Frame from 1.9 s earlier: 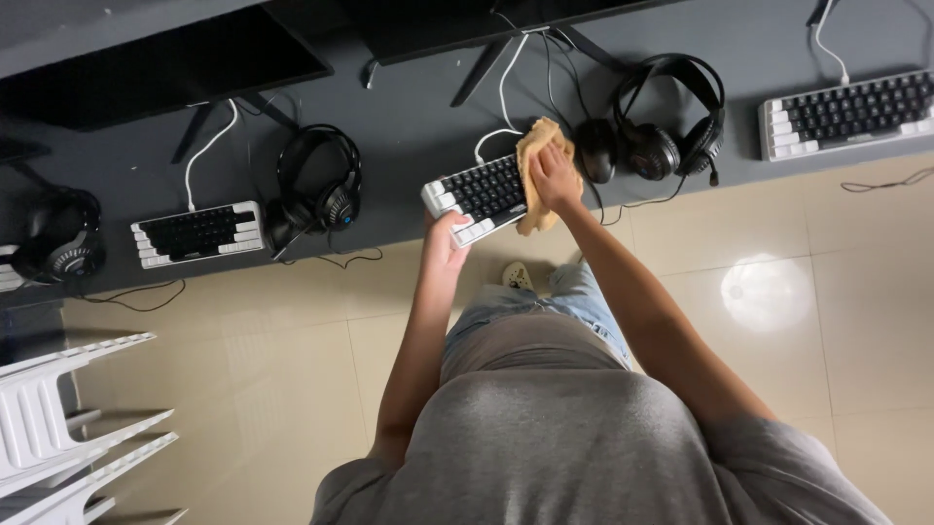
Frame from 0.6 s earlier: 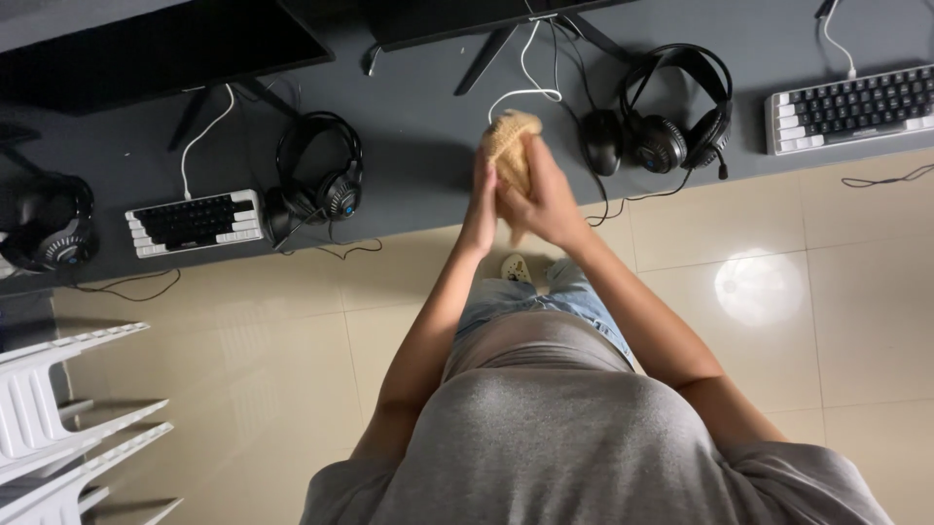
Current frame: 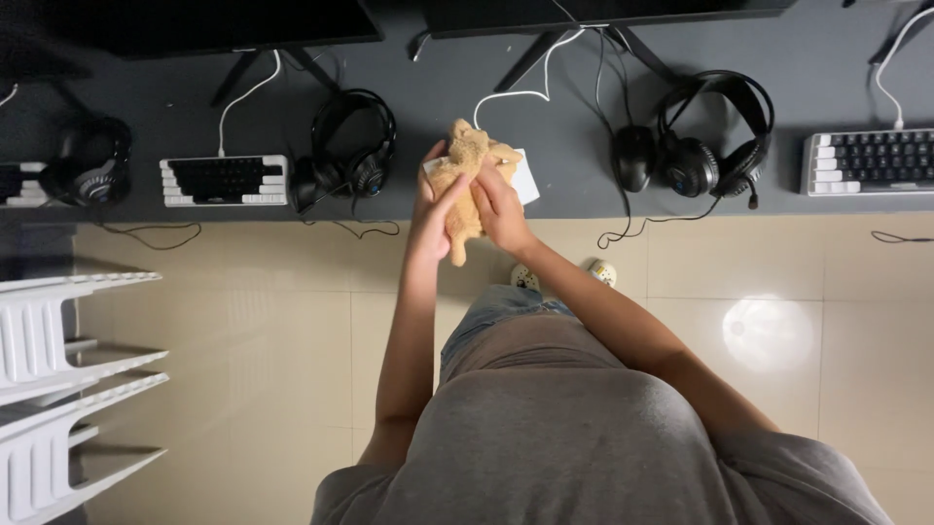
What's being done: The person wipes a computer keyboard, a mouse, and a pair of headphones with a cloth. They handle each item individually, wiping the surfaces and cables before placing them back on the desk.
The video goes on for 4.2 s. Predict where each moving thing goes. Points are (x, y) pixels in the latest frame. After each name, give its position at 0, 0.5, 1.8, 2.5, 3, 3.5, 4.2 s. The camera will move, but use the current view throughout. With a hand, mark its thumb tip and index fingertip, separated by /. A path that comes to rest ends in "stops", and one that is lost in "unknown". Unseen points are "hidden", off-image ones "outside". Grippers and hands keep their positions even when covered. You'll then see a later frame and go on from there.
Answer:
black and white keyboard: (489, 178) (473, 178) (495, 165) (543, 174) (623, 184) (554, 188) (512, 148)
tan cleaning cloth: (468, 178) (481, 170) (554, 159) (570, 182) (658, 203) (675, 228) (648, 230)
left hand: (462, 178)/(443, 141) (435, 168)/(439, 139) (488, 169)/(476, 127) (565, 212)/(533, 131) (614, 234)/(616, 134) (571, 228)/(623, 158) (614, 179)/(611, 124)
right hand: (473, 185)/(464, 164) (456, 195)/(462, 157) (550, 161)/(544, 154) (572, 187)/(558, 172) (660, 193)/(657, 177) (699, 221)/(705, 199) (672, 231)/(670, 201)

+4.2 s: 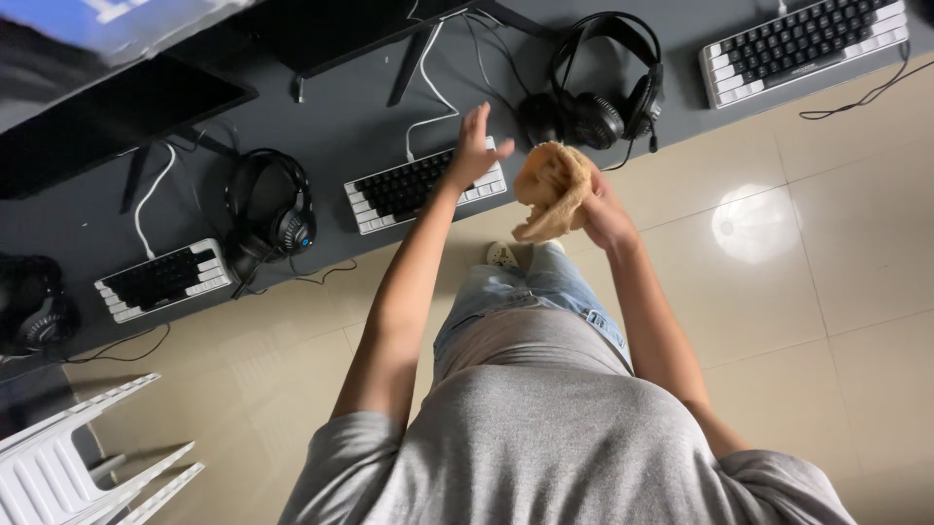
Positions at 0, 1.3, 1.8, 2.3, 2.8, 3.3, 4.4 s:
tan cleaning cloth: (552, 190) (450, 97) (470, 147) (507, 227) (518, 269) (560, 256) (501, 223)
left hand: (514, 152)/(488, 105) (464, 144)/(469, 140) (467, 191)/(468, 186) (494, 219)/(504, 212) (507, 246)/(519, 247) (458, 196)/(473, 197) (463, 214)/(466, 210)
right hand: (570, 182)/(560, 154) (426, 43)/(423, 43) (472, 125)/(460, 125) (508, 230)/(506, 230) (517, 283)/(526, 285) (612, 254)/(580, 225) (521, 211)/(511, 201)

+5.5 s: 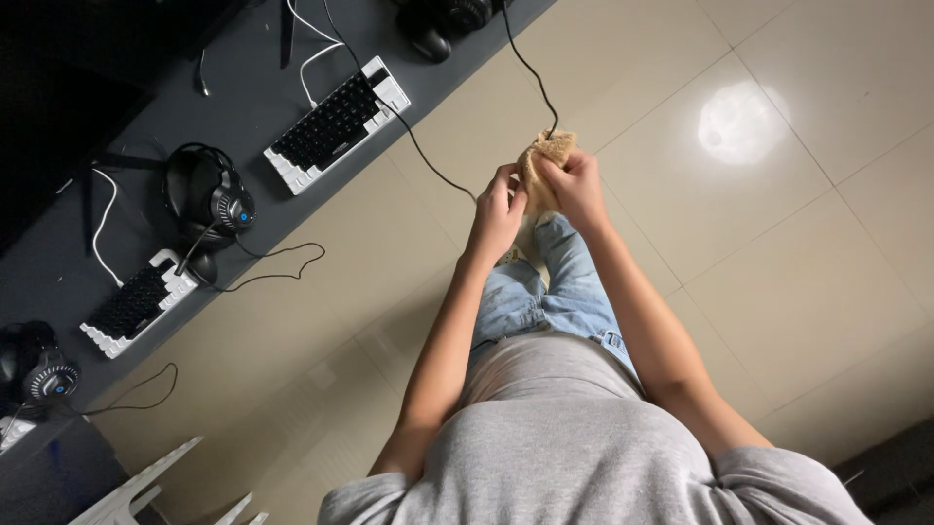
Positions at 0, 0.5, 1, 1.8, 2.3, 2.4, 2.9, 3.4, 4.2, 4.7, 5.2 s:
tan cleaning cloth: (543, 168) (535, 122) (540, 134) (512, 91) (561, 102) (560, 111) outside (502, 93) (518, 69) (494, 18) (580, 80)
black headphones with microphone and cable: (467, 12) (467, 12) (467, 12) (467, 12) (493, 60) (492, 80) (481, 92) (465, 83) (468, 36) (536, 101) (497, 62)
left hand: (523, 181)/(520, 163) (507, 201)/(508, 203) (529, 137)/(524, 145) (547, 187)/(545, 189) (472, 80)/(468, 59) (487, 64)/(487, 49) (475, 77)/(471, 56) (447, 92)/(468, 55) (471, 69)/(502, 50) (565, 100)/(549, 88) (501, 80)/(492, 72)
right hand: (539, 159)/(533, 159) (542, 86)/(533, 93) (527, 114)/(522, 128) (518, 47)/(493, 59) (560, 83)/(549, 98) (558, 100)/(547, 111) (554, 74)/(570, 53) (502, 157)/(460, 125) (522, 71)/(486, 29) outside/(487, 3) (596, 120)/(523, 49)

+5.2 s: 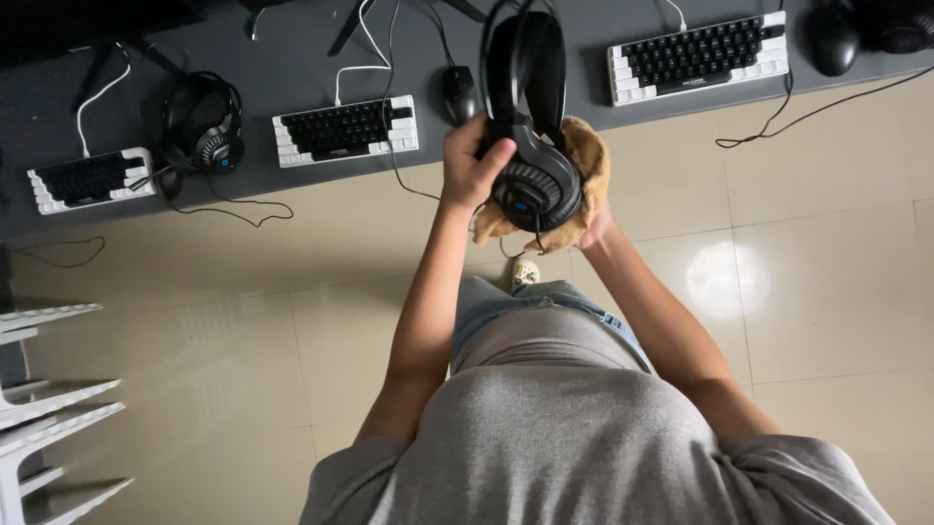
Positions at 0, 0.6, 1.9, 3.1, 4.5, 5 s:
tan cleaning cloth: (581, 182) (571, 122) (483, 136) (523, 165) (557, 162) (550, 186)
black headphones with microphone and cable: (531, 131) (522, 125) (568, 161) (575, 138) (535, 191) (517, 194)
left hand: (517, 147)/(515, 136) (463, 151)/(477, 131) (529, 207)/(507, 170) (518, 179)/(499, 145) (543, 213)/(531, 180) (530, 210)/(521, 185)
right hand: (578, 222)/(547, 132) (596, 111)/(564, 106) (503, 138)/(474, 128) (517, 203)/(526, 168) (542, 201)/(543, 167) (532, 212)/(536, 187)

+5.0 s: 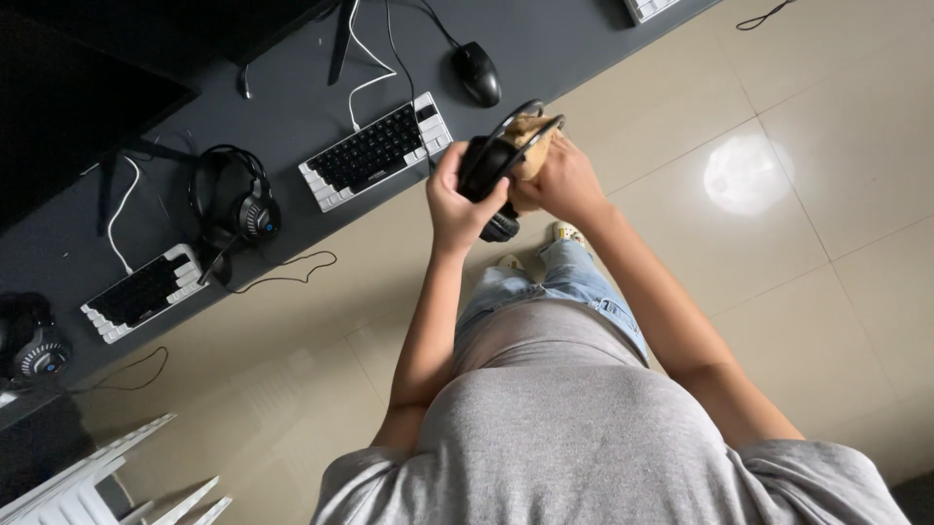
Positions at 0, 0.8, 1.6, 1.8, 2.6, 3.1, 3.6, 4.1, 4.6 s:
tan cleaning cloth: (528, 146) (627, 148) (625, 113) (609, 122) (591, 120) (533, 143) (535, 237) (462, 117) (491, 164)
black headphones with microphone and cable: (499, 165) (542, 135) (525, 143) (517, 146) (505, 92) (475, 114) (529, 160) (528, 112) (477, 85)
left hand: (511, 179)/(494, 156) (505, 112)/(541, 97) (466, 147)/(474, 120) (438, 141)/(456, 115) (555, 152)/(539, 111) (479, 132)/(465, 112) (526, 163)/(508, 136) (538, 150)/(488, 108) (411, 120)/(410, 97)
right hand: (519, 178)/(515, 152) (599, 165)/(619, 117) (616, 152)/(612, 137) (563, 161)/(579, 109) (535, 138)/(546, 111) (539, 171)/(550, 123) (528, 130)/(484, 149) (495, 95)/(478, 120) (487, 205)/(483, 198)

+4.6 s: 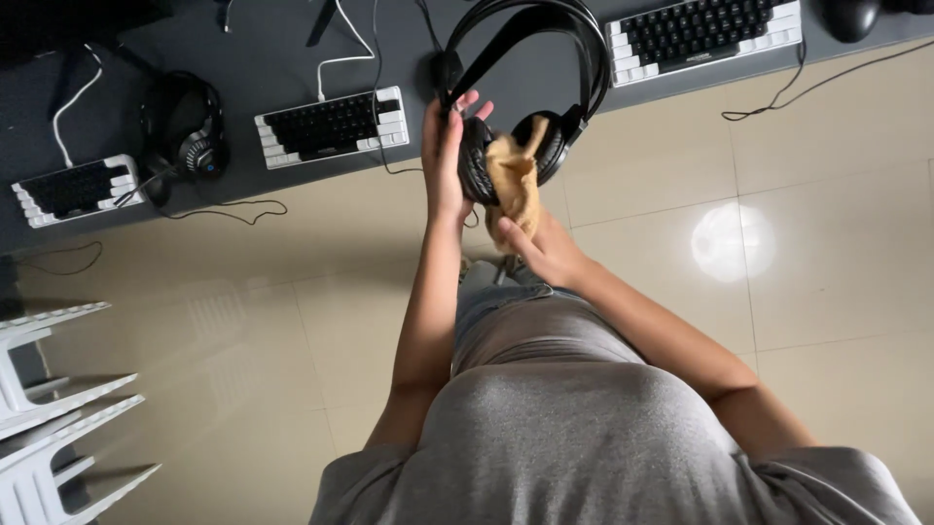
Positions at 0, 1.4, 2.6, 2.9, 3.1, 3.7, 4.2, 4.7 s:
tan cleaning cloth: (515, 181) (570, 131) (492, 149) (520, 173) (497, 151) (515, 175) (519, 144) (544, 156)
black headphones with microphone and cable: (525, 102) (534, 108) (522, 73) (549, 84) (525, 80) (576, 113) (538, 94) (502, 103)
left hand: (452, 116)/(456, 93) (464, 114)/(478, 90) (460, 126)/(474, 104) (488, 127)/(470, 95) (455, 99)/(447, 74) (521, 123)/(508, 78) (485, 98)/(492, 87) (465, 101)/(464, 109)
right hand: (501, 219)/(497, 211) (554, 121)/(539, 106) (479, 162)/(475, 134) (513, 101)/(487, 99) (477, 175)/(478, 152) (573, 107)/(510, 122) (502, 156)/(522, 168) (551, 154)/(545, 161)

